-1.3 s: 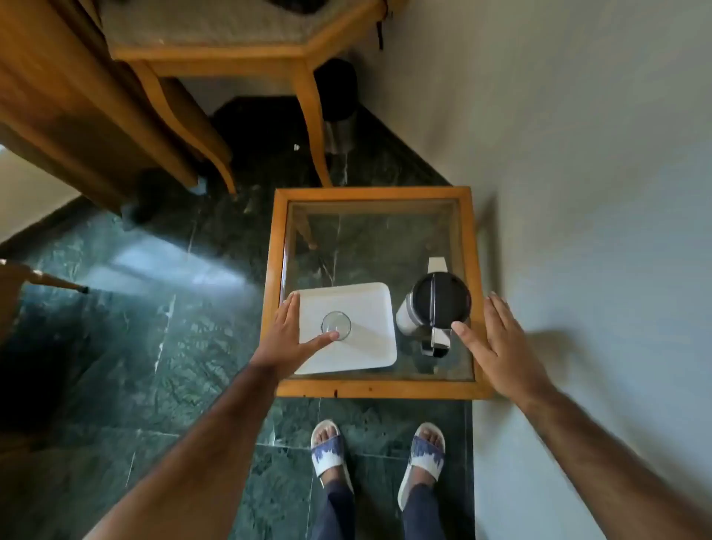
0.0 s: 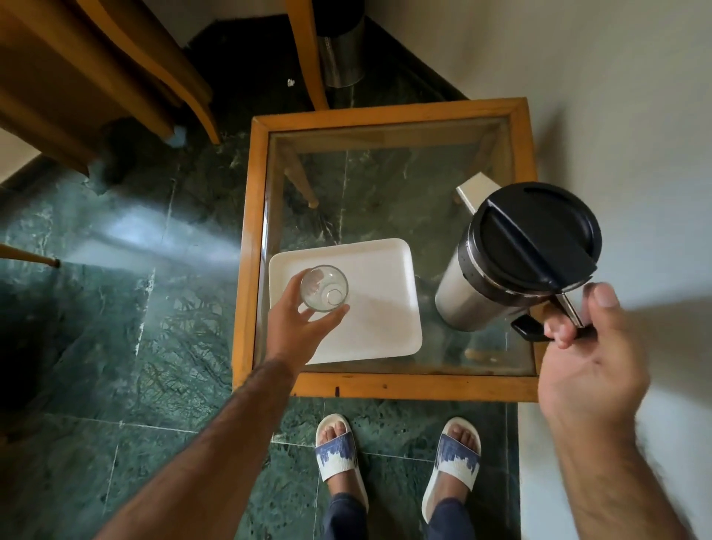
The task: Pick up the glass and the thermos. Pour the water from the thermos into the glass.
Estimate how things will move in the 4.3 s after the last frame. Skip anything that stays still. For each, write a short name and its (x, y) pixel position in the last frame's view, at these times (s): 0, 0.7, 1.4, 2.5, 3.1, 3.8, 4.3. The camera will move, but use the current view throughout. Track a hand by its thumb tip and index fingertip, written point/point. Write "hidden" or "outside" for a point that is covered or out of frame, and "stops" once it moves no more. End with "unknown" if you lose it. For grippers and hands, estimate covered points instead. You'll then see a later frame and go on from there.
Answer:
clear drinking glass: (325, 289) (291, 12) hidden hidden hidden hidden hidden
left hand: (345, 309)/(320, 278) (410, 84)/outside unknown

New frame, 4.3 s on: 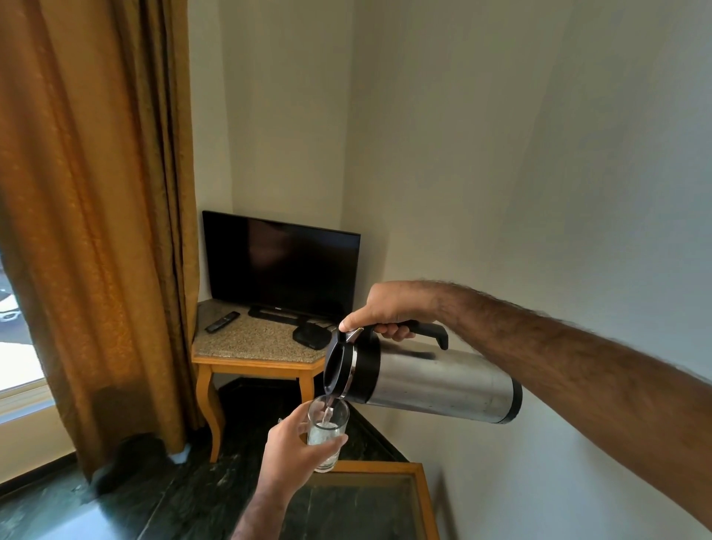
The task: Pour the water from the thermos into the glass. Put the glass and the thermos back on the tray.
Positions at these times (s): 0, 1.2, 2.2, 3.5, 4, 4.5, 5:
clear drinking glass: (326, 432) (325, 427) (325, 431) (330, 430) (327, 487) outside outside
steel thermos with black lid: (424, 380) (420, 376) (418, 381) (405, 420) (411, 475) (416, 522) outside
left hand: (346, 442)/(329, 406) (344, 437)/(326, 404) (345, 443)/(328, 407) (350, 446)/(324, 413) (348, 508)/(327, 476) outside outside
right hand: (340, 324)/(376, 334) (339, 323)/(370, 335) (337, 327)/(371, 339) (422, 359)/(431, 393) (446, 460)/(439, 484) (452, 536)/outside outside

